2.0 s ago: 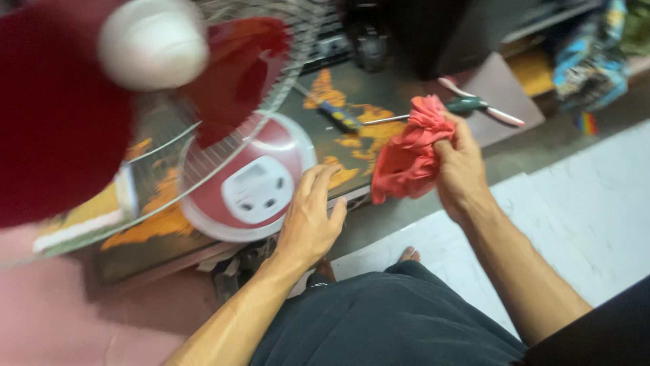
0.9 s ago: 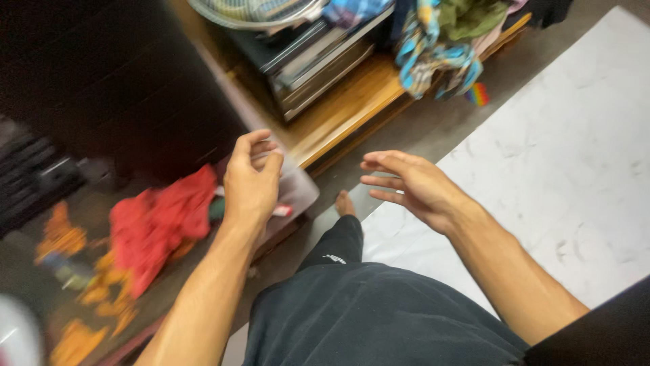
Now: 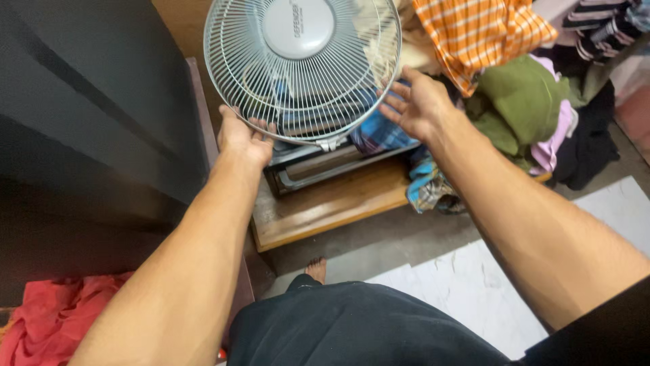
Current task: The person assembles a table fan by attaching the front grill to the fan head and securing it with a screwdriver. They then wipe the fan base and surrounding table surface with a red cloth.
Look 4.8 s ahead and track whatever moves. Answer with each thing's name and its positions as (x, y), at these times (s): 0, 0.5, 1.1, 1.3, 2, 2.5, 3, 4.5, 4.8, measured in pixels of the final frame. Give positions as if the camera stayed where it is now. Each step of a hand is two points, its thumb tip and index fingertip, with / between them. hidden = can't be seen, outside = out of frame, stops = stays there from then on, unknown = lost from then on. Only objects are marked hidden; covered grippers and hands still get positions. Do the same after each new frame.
front wire fan grill: (302, 43) (299, 39) (310, 121) (274, 153) (100, 270) outside outside outside outside
grey plastic grill rim ring: (303, 49) (300, 50) (311, 125) (282, 153) (105, 238) outside outside outside outside
left hand: (223, 109)/(238, 108) (216, 112)/(229, 105) (212, 170)/(225, 164) (192, 221)/(208, 212) (25, 351)/(86, 311) outside outside outside outside
right hand: (406, 70)/(392, 72) (400, 80)/(391, 70) (438, 146)/(414, 160) (413, 155)/(384, 159) (135, 148)/(167, 174) outside outside outside outside

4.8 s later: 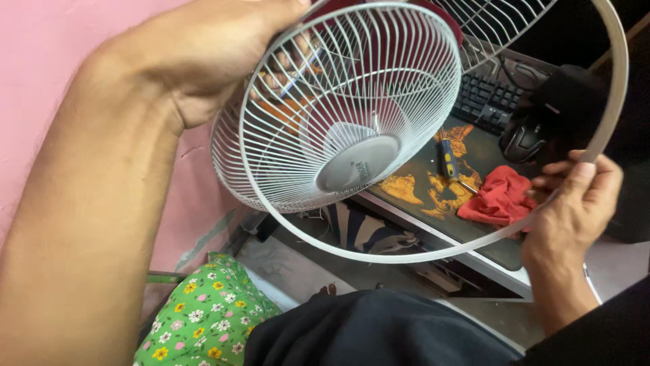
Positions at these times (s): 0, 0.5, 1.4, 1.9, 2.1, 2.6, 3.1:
front wire fan grill: (340, 117) (311, 141) (366, 145) (409, 119) (409, 104) (404, 66) (450, 94)
grey plastic grill rim ring: (432, 112) (486, 191) (454, 219) (495, 198) (503, 199) (427, 103) (453, 79)
left hand: outside/(289, 35) (339, 66)/(327, 75) (175, 29)/(170, 26) (283, 150)/(277, 142) (269, 108)/(256, 100) (267, 4)/outside outside/(315, 10)
right hand: (588, 164)/(574, 161) (582, 118)/(568, 116) (491, 100)/(473, 110) (585, 52)/(563, 88) (602, 50)/(589, 87) outside/(632, 73) (638, 59)/(617, 51)

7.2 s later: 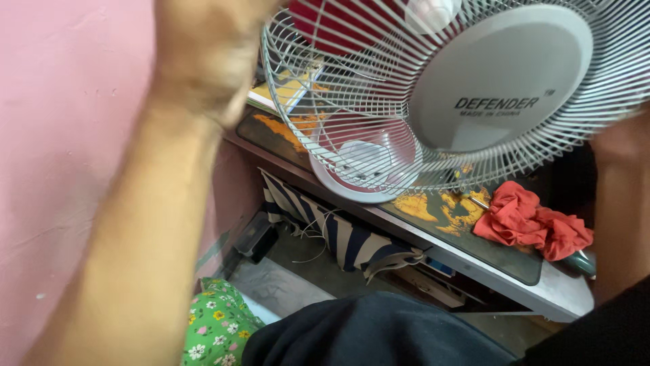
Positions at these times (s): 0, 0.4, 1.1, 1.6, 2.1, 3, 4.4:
front wire fan grill: (487, 79) (425, 104) (463, 81) (481, 74) (473, 69) (436, 78) (433, 79)
grey plastic grill rim ring: (457, 66) (440, 68) (448, 75) (456, 77) (446, 78) (415, 83) (428, 72)
left hand: outside (301, 110)/(260, 77) (308, 59)/(266, 43) (321, 31)/(257, 1) (312, 27)/outside (290, 37)/(253, 10) (308, 50)/(253, 19)
right hand: outside/(623, 36) outside/(609, 57) outside/(627, 45) outside/(634, 46) (625, 52)/(603, 59) (527, 96)/(522, 97) (622, 97)/(618, 86)

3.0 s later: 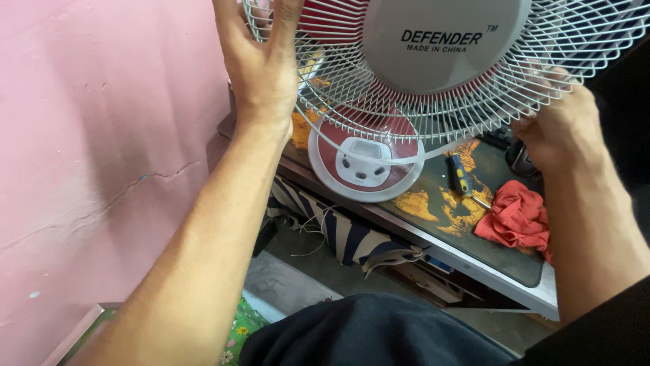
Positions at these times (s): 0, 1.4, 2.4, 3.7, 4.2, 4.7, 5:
front wire fan grill: (445, 41) (440, 45) (447, 48) (485, 13) outside outside outside
grey plastic grill rim ring: (421, 51) (435, 38) (441, 46) (477, 11) outside outside outside
red and white table fan: (374, 110) (374, 110) (374, 110) (401, 58) outside outside outside
left hand: outside (315, 9)/outside (252, 8)/outside outside unknown
right hand: (533, 66)/(528, 68) (632, 60)/(625, 55) (633, 71)/outside outside outside/(584, 26) (595, 26)/(535, 53) (565, 36)/(504, 70)

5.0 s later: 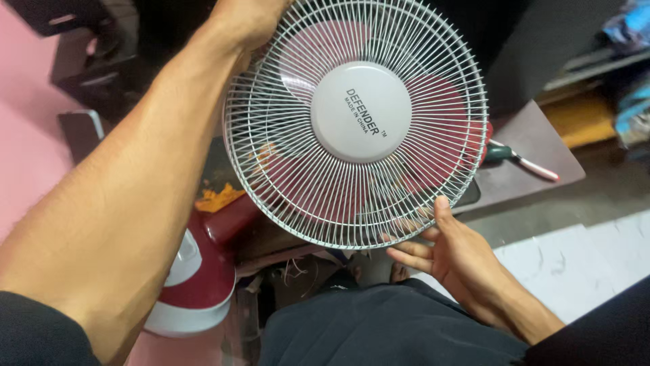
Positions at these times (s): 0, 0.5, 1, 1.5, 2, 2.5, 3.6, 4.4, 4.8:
front wire fan grill: (360, 114) (357, 115) (361, 117) (361, 120) (362, 129) (368, 126) (371, 127) (377, 124) (374, 120)
grey plastic grill rim ring: (353, 122) (345, 123) (347, 131) (346, 135) (350, 142) (358, 137) (362, 138) (368, 137) (367, 133)
red and white table fan: (274, 193) (265, 196) (267, 195) (269, 200) (273, 210) (273, 207) stops
left hand: outside/(299, 15) outside/(292, 23) outside/(292, 23) outside/(295, 26) (285, 7)/(294, 20) (285, 5)/(295, 23) (281, 8)/(293, 27) stops
right hand: (440, 189)/(404, 210) (442, 193)/(415, 215) (462, 185)/(429, 206) (477, 144)/(480, 131) (501, 137)/(478, 123) (492, 57)/(463, 62) (462, 1)/(445, 15) (470, 81)/(458, 87) (490, 64)/(485, 63)

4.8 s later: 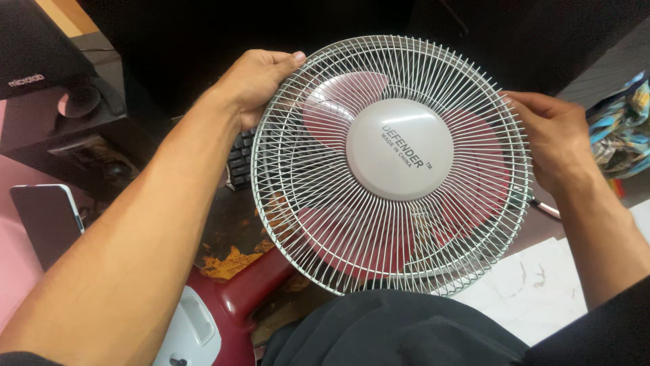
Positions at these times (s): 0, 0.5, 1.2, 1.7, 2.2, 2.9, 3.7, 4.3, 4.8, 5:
grey plastic grill rim ring: (390, 167) (393, 168) (396, 170) (399, 166) (398, 164) (400, 170) (405, 154) (398, 163) stops
left hand: (301, 53)/(315, 73) (287, 75)/(299, 92) (262, 126)/(278, 141) (262, 126)/(271, 136) (258, 126)/(271, 128) (260, 128)/(268, 129) (270, 111)/(284, 116) (265, 114)/(279, 117) (262, 136)/(276, 142) (257, 162)/(267, 166)
right hand: (508, 101)/(500, 98) (526, 124)/(509, 132) (528, 225)/(503, 221) (529, 229)/(505, 221) (530, 226)/(512, 225) (537, 230)/(522, 225) (546, 144)/(525, 139) (542, 139)/(522, 135) (545, 195)/(521, 193) (526, 237)/(506, 232)

